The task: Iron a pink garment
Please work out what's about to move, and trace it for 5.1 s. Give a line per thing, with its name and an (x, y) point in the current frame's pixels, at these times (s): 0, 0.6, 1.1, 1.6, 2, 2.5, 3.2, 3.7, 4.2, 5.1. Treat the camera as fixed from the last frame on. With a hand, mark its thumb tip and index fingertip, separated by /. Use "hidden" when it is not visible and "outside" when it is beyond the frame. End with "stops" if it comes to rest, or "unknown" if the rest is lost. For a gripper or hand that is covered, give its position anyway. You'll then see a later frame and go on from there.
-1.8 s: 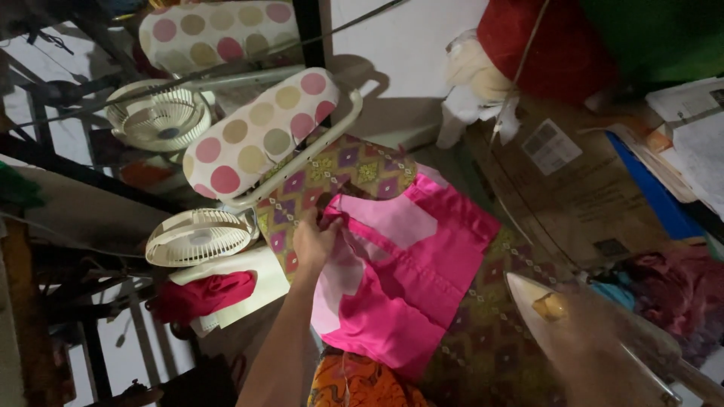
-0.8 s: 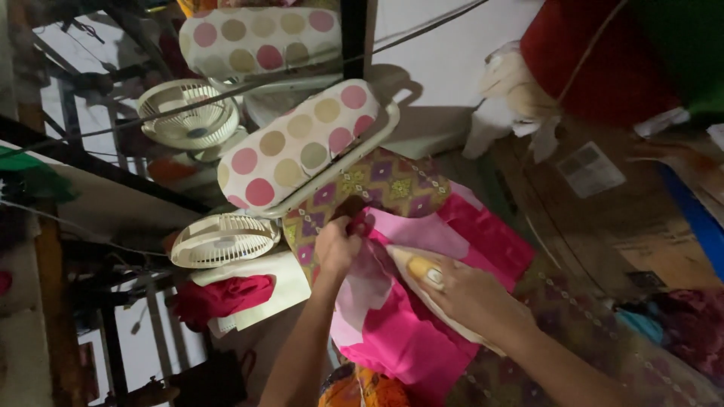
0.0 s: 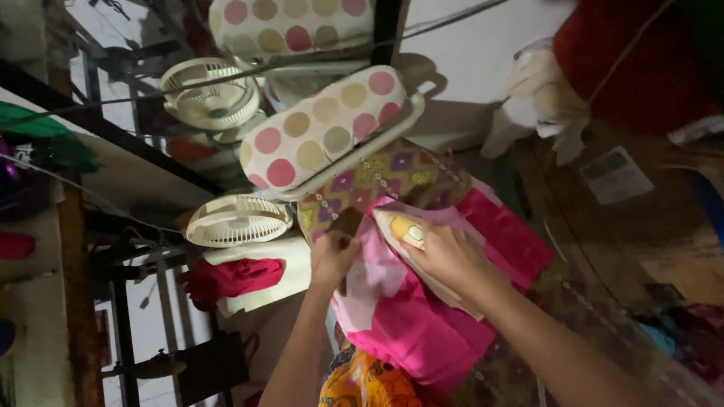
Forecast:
pink satin garment: (428, 294) (428, 289) (431, 290) (429, 282) (434, 279) (423, 252) (427, 253) (424, 250) (420, 252) (414, 251)
cream and yellow clothes iron: (430, 254) (414, 241) (422, 250) (488, 304) (420, 228) (524, 334) (513, 331) (473, 316) (462, 317) (428, 314)
left hand: (360, 240)/(355, 239) (355, 234)/(354, 234) (358, 232)/(356, 232) (357, 235)/(358, 237) (354, 226)/(353, 227) (360, 279)/(345, 250) (397, 269)/(382, 256) (368, 264)/(355, 250) (366, 240)/(348, 253) (355, 225)/(342, 216)
right hand: (399, 252)/(425, 241) (390, 238)/(414, 225) (399, 240)/(424, 227) (464, 291)/(490, 281) (395, 212)/(423, 199) (528, 342)/(491, 320) (479, 330)/(492, 308) (431, 313)/(450, 292) (415, 309)/(437, 293) (391, 301)/(414, 283)

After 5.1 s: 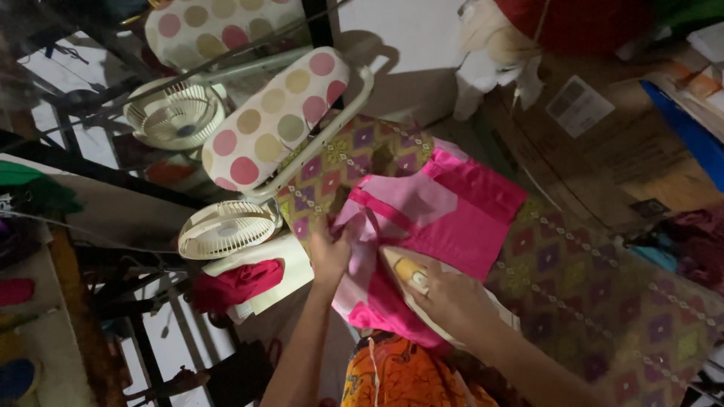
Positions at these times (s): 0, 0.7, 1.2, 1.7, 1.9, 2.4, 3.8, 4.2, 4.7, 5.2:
pink satin garment: (419, 235) (421, 231) (421, 231) (423, 233) (426, 239) (423, 235) (443, 255) (442, 250) (431, 265) (421, 266)
cream and yellow clothes iron: (443, 294) (457, 298) (459, 299) (622, 322) (625, 318) (625, 312) (653, 326) (633, 309) (442, 257) (417, 249)
left hand: (355, 222)/(341, 216) (361, 232)/(358, 238) (383, 239)/(347, 216) (373, 247)/(345, 217) (375, 251)/(346, 222) (379, 256)/(348, 227) (366, 247)/(372, 223) (370, 239)/(377, 222) (371, 242)/(364, 238) (349, 235)/(353, 245)
right hand: (405, 289)/(424, 266) (415, 298)/(442, 283) (424, 297)/(433, 286) (604, 301)/(621, 283) (576, 279)/(624, 252) (398, 300)/(397, 258) (635, 304)/(645, 291) (628, 318)/(622, 278) (412, 258)/(422, 237) (390, 250)/(398, 222)

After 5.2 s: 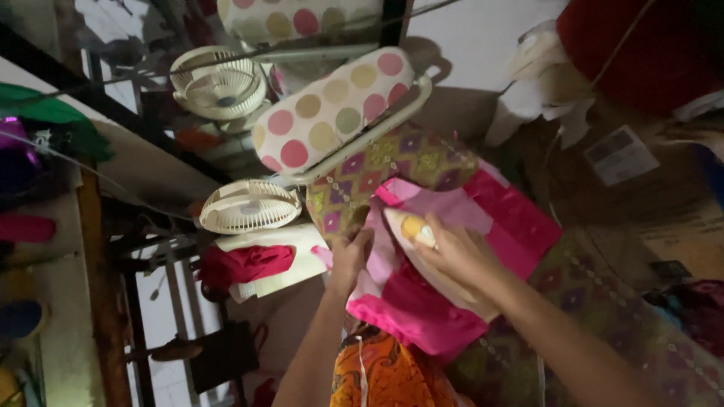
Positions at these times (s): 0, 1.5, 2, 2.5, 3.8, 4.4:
pink satin garment: (436, 277) (435, 267) (440, 281) (440, 279) (437, 239) (434, 240)
cream and yellow clothes iron: (441, 258) (407, 200) (400, 202) (397, 210) (618, 325) (621, 336)
right hand: (415, 254)/(425, 229) (392, 170)/(409, 158) (390, 180)/(409, 170) (392, 188)/(413, 177) (615, 301)/(635, 298) (491, 254)/(523, 261)

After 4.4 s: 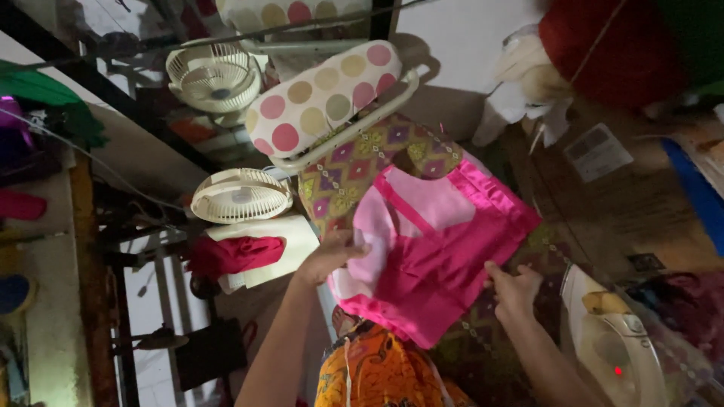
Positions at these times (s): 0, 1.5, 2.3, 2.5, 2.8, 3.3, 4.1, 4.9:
cream and yellow clothes iron: (611, 339) (611, 339) (555, 389) (525, 385) (513, 353) (490, 333) (471, 310) (436, 294)
left hand: (376, 250)/(366, 248) (435, 295)/(445, 282) (441, 327)/(462, 278) (441, 328)/(463, 278) (391, 233)/(397, 212) (399, 236)/(406, 235) (389, 244)/(388, 232) (360, 240)/(364, 225)
right hand: (486, 263)/(517, 271) (430, 349)/(430, 319) (514, 365)/(520, 338) (483, 378)/(496, 350) (469, 345)/(479, 329) (450, 331)/(455, 306) (425, 302)/(429, 272) (413, 285)/(418, 267)

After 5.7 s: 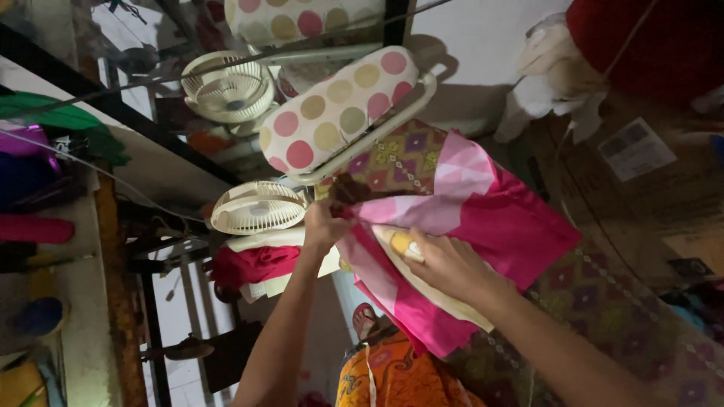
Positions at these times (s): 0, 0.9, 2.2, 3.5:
cream and yellow clothes iron: (432, 269) (403, 268) (426, 283) outside
left hand: (354, 223)/(346, 210) (350, 231)/(342, 232) (360, 226)/(340, 228) (463, 226)/(434, 195)
right hand: (407, 265)/(413, 249) (401, 263)/(406, 243) (414, 261)/(426, 244) (660, 376)/(706, 384)

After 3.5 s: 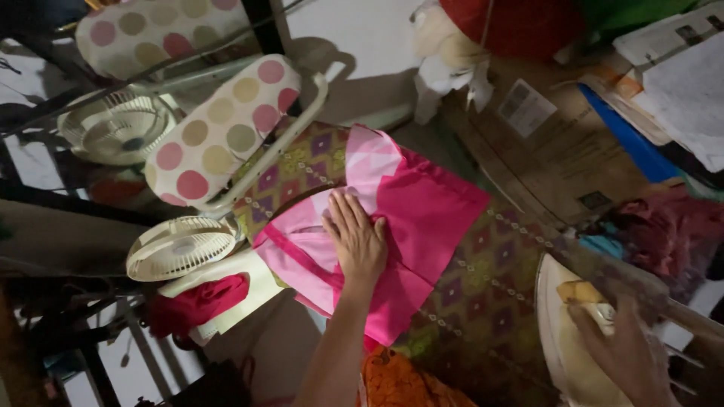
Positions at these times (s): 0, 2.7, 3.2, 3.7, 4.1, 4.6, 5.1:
pink satin garment: (379, 232) (356, 230) (340, 197) (316, 145) (385, 185) (375, 221) (391, 229)
cream and yellow clothes iron: (594, 333) (551, 269) stops
left hand: (384, 215)/(349, 192) (408, 188)/(415, 190) unknown
right hand: (577, 306)/(615, 301) (379, 308)/(386, 308) unknown

